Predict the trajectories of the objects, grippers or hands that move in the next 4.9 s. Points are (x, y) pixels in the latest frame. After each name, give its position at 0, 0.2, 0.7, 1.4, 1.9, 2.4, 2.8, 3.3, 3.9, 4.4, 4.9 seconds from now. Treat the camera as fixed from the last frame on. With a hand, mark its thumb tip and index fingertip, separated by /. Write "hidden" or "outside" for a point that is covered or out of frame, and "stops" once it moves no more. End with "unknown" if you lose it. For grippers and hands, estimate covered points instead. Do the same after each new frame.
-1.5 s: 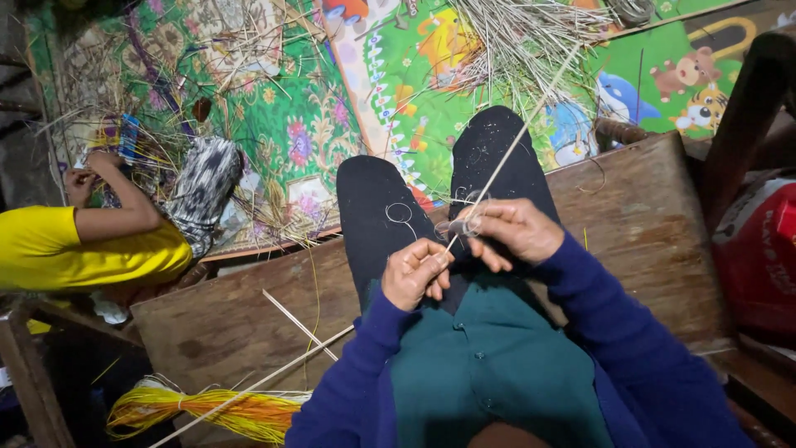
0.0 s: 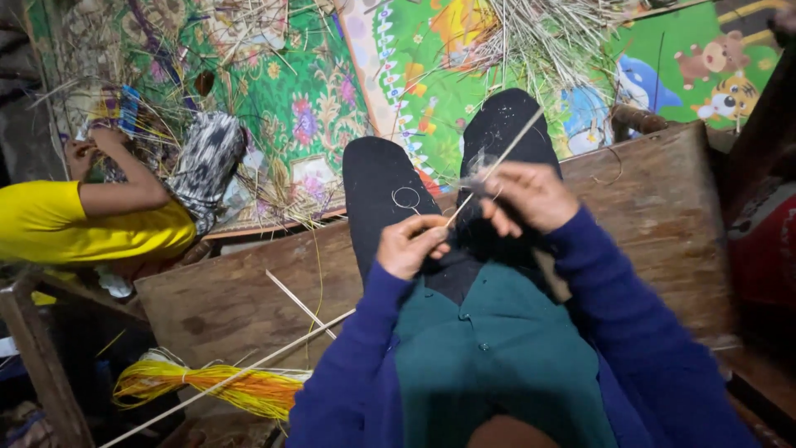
thin bamboo strip: (504, 156) (535, 124) (513, 114) (535, 137) (500, 174) (377, 179) (534, 195) (614, 169) (402, 129) (406, 136) (487, 185)
knife with wooden handle: (516, 224) (517, 218) (492, 244) (539, 206) (643, 185) (603, 246) (581, 246) stops
left hand: (445, 232)/(446, 222) (434, 243)/(435, 235) (449, 224)/(446, 218) (425, 263)/(425, 260) (366, 269)/(371, 269) (370, 246)/(367, 241) (449, 224)/(442, 220) (453, 205)/(445, 205) (407, 214)/(403, 216) (392, 211)/(394, 206) (418, 248)/(427, 250)
right hand: (488, 185)/(473, 180) (496, 175)/(481, 171) (462, 213)/(457, 221) (516, 168)/(500, 162) (640, 105)/(640, 122) (610, 211)/(617, 202) (462, 224)/(454, 211) (469, 203)/(464, 200) (493, 177)/(506, 164) (516, 247)/(523, 230) (569, 198)/(563, 193)

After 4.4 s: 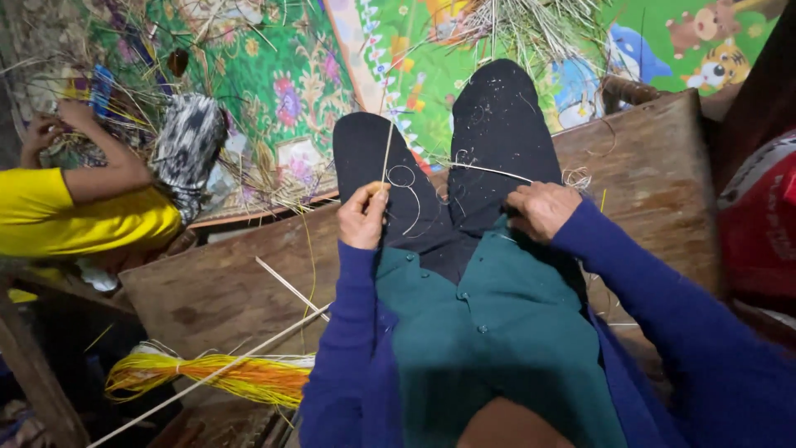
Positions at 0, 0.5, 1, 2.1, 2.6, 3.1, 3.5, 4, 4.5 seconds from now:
thin bamboo strip: (394, 115) (481, 162) (392, 129) (571, 193) (525, 198) (436, 200) (399, 199) (364, 150) (410, 156)
left hand: (382, 193)/(384, 188) (411, 229)/(420, 232) (346, 215)/(350, 214) (454, 215)/(449, 213) (414, 239)/(414, 239) (331, 243)/(331, 242) (273, 242)/(277, 233) (417, 168)/(408, 160) (387, 153)/(382, 148)
right hand: (509, 226)/(515, 209) (563, 174)/(557, 169) (627, 283)/(610, 308) (467, 217)/(477, 216) (488, 201)/(503, 203) (512, 188)/(524, 188) (530, 183)/(535, 172) (485, 182)/(478, 171) (499, 191)/(498, 189)

